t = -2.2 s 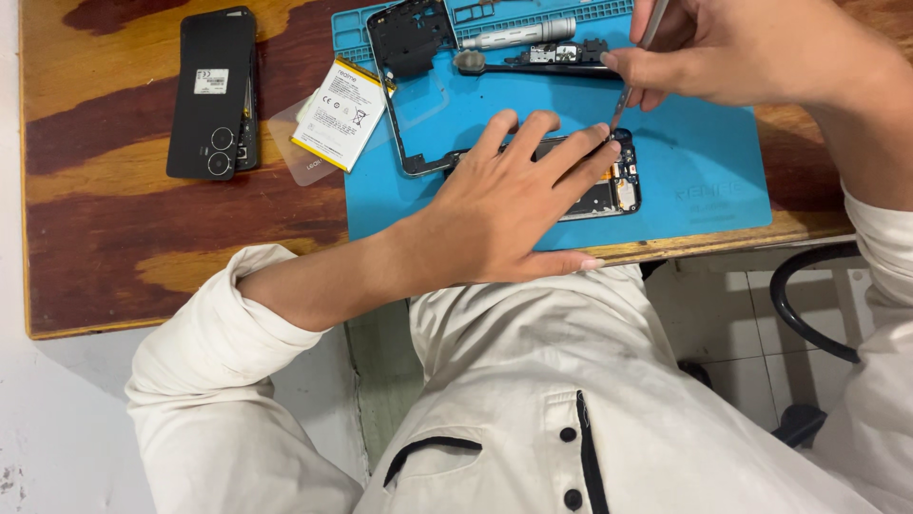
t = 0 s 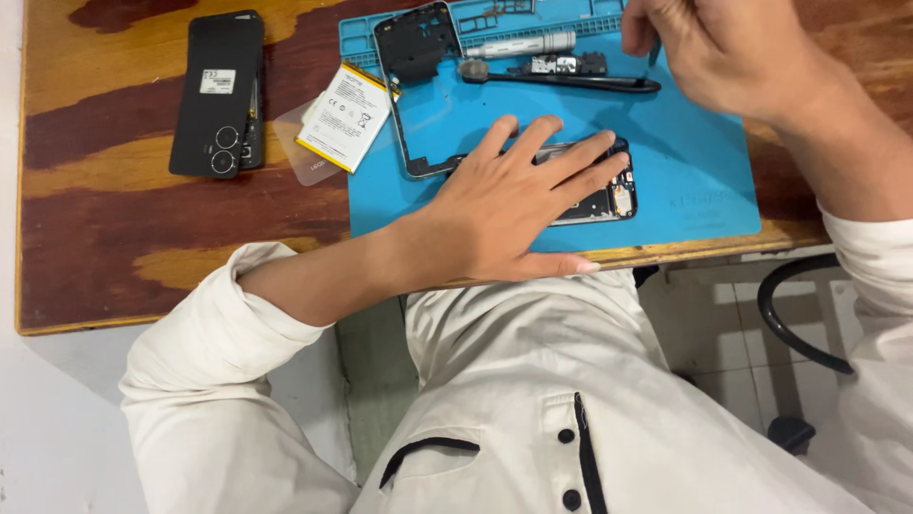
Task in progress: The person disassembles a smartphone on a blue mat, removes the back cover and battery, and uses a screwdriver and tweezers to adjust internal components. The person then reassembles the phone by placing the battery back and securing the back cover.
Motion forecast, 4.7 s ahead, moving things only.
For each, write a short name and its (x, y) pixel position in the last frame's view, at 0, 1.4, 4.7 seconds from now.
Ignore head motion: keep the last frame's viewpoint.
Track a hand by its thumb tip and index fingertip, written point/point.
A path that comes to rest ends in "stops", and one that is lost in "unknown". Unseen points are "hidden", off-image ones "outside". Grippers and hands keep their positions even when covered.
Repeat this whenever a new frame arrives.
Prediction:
opened smartphone body: (592, 193) (533, 184) (533, 184)
phone midframe with black plate: (419, 60) (419, 60) (438, 14)
metal tweezers with flat pry end: (655, 50) (603, 60) hidden
left hand: (585, 271)/(620, 156) (440, 9)/outside outside
right hand: outside/(638, 20) (592, 102)/(599, 77) outside

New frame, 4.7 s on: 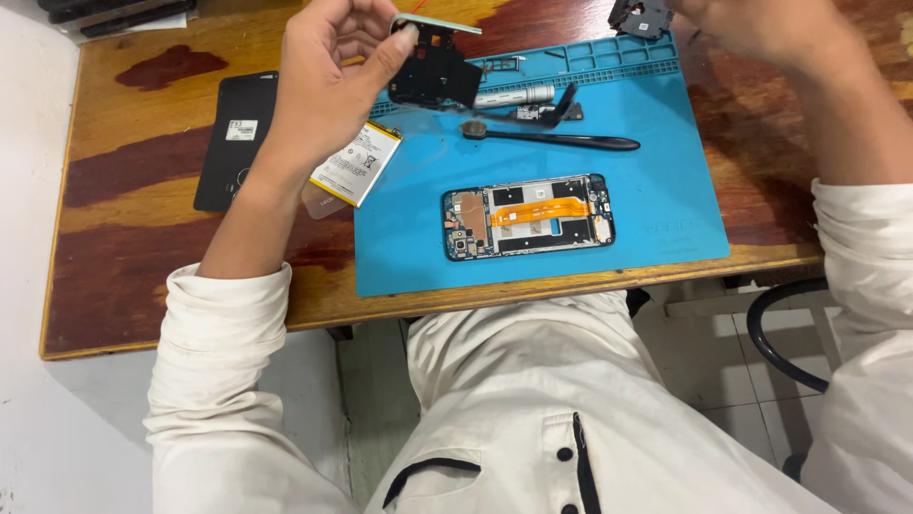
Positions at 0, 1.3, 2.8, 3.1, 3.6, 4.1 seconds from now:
white phone battery with yellow edges: (357, 163) (357, 163) (361, 152) (370, 136) (382, 113) (433, 114)
phone midframe with black plate: (439, 74) (482, 120) (500, 177) (499, 178) (491, 170) (566, 51)
metal tweezers with flat pry end: hidden (638, 71) (597, 119) (592, 125) (584, 131) (640, 47)
left hand: (432, 19)/outside (455, 155)/(449, 141) (394, 153)/(358, 99) (390, 90)/(361, 84) (386, 63)/(360, 65) (405, 86)/(397, 36)
right hand: outside/(666, 9) (597, 51)/(591, 33) (593, 121)/(573, 102) (589, 127)/(568, 109) (577, 129)/(566, 106) (631, 54)/(630, 32)

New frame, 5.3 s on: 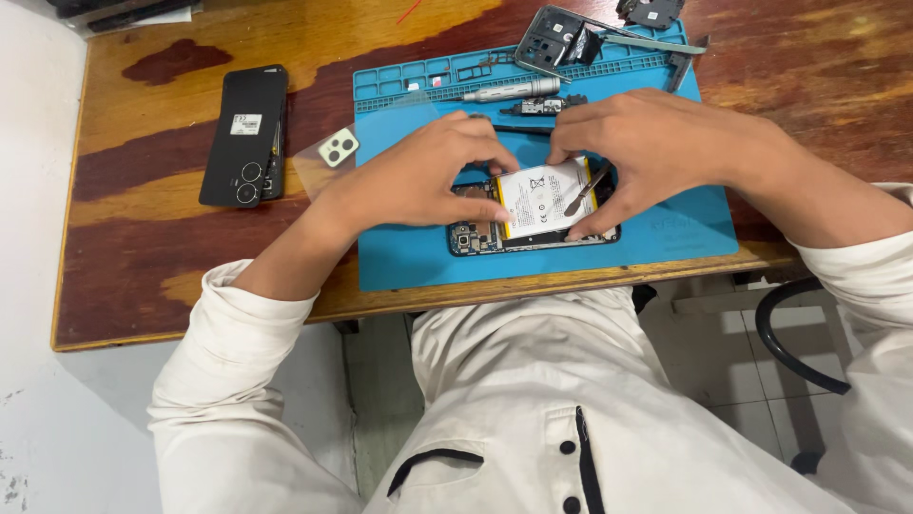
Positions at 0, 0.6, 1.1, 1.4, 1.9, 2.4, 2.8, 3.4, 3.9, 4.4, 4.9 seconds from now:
opened smartphone body: (534, 218) (537, 215) (534, 193) stops
metal tweezers with flat pry end: (589, 187) (590, 181) (576, 152) (575, 152) (574, 152) stops
left hand: (501, 221)/(513, 174) (491, 268)/(520, 178) (496, 235)/(499, 155) (481, 228)/(478, 176) (492, 237)/(478, 179) (499, 244)/(469, 190) (490, 242)/(476, 186) (498, 245)/(479, 187) (499, 247)/(480, 185) (508, 246)/(472, 190) (498, 246)/(475, 188)
right hand: (581, 240)/(563, 162) (577, 209)/(580, 172) (576, 165)/(560, 140) (576, 164)/(562, 143) (571, 170)/(562, 145) (564, 174)/(562, 148) stops

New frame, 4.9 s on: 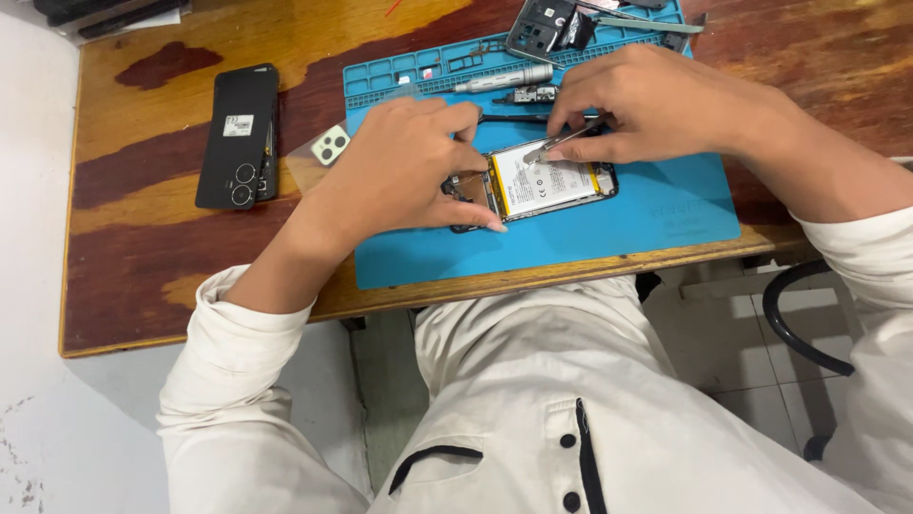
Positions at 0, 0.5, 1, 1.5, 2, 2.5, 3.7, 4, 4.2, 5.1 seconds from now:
white phone battery with yellow edges: (544, 178) (546, 177) (544, 179) (540, 178) (538, 177) (539, 178) (536, 178) (535, 179) (539, 179) (521, 180)
metal tweezers with flat pry end: (565, 138) (565, 140) (564, 140) (569, 137) (570, 140) (571, 140) (571, 136) (570, 138) (571, 139) outside
left hand: (496, 239)/(471, 181) (492, 233)/(467, 175) (509, 246)/(458, 185) (504, 235)/(473, 172) (499, 237)/(463, 185) (501, 236)/(484, 167) (494, 225)/(483, 170) (496, 236)/(480, 175) (504, 239)/(473, 184) (508, 212)/(479, 180)
right hand: (559, 162)/(559, 136) (561, 161)/(561, 135) (562, 158)/(562, 132) (570, 154)/(568, 128) (566, 157)/(566, 129) (568, 156)/(566, 132) (568, 154)/(569, 129) (567, 156)/(567, 129) (568, 157)/(568, 128) (634, 3)/outside

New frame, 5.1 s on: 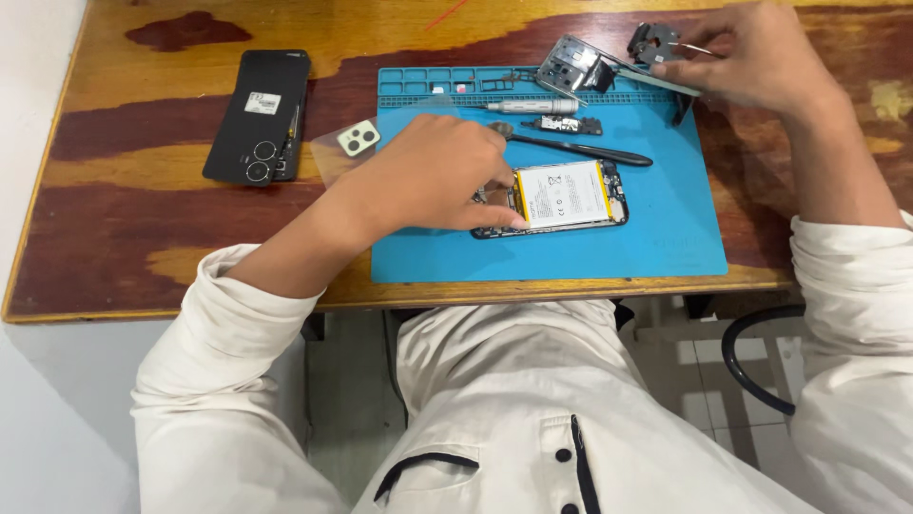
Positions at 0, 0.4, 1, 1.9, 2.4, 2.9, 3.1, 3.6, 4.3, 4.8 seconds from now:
phone midframe with black plate: (593, 70) (588, 67) (589, 26) (515, 184) (513, 191) (511, 194) (508, 197) (506, 201) (495, 195) (512, 201)
metal tweezers with flat pry end: (695, 49) (676, 68) (686, 50) (609, 153) (612, 149) (581, 219) (579, 222) (576, 228) (573, 232) (597, 204)
left hand: (515, 232)/(489, 199) (515, 229)/(487, 198) (517, 200)/(511, 146) (505, 242)/(504, 150) (506, 249)/(483, 167) (504, 252)/(502, 155) (499, 254)/(497, 161) (495, 264)/(495, 165) (482, 242)/(494, 143) (519, 263)/(541, 147)
right hand: (640, 68)/(667, 39) (635, 76)/(658, 57) (655, 46)/(670, 47) (591, 166)/(589, 150) (592, 160)/(584, 142) (577, 232)/(557, 215) (577, 235)/(555, 221) (576, 239)/(559, 224) (577, 245)/(560, 230) (590, 247)/(588, 207)

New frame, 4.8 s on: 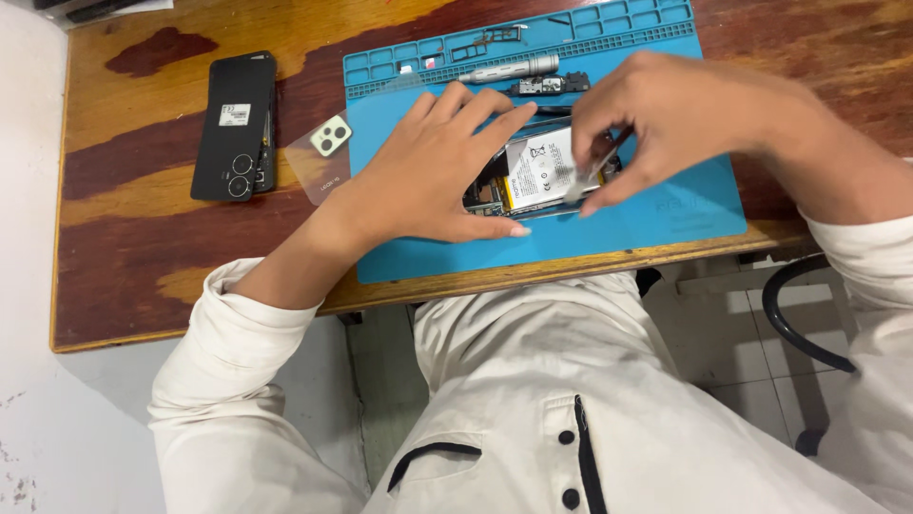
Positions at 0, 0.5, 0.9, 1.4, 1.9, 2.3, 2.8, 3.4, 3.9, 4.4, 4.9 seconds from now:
metal tweezers with flat pry end: (598, 164) (576, 176) (576, 180) (578, 181) (577, 182) (580, 183) (584, 180) (582, 139) (579, 136) (580, 170) (569, 215)
left hand: (519, 238)/(528, 110) (475, 225)/(486, 102) (472, 234)/(474, 136) (481, 251)/(482, 141) (481, 255)/(483, 141) (481, 255)/(490, 139) (486, 256)/(487, 142) (480, 249)/(484, 141) (476, 256)/(487, 142) stops
right hand: (594, 212)/(589, 169) (581, 225)/(565, 166) (577, 210)/(566, 172) (574, 211)/(565, 170) (574, 213)/(564, 169) (577, 216)/(574, 174) (584, 209)/(583, 171) (574, 158)/(565, 115) (580, 139)/(572, 115) (572, 207)/(558, 143) (580, 229)/(565, 199)

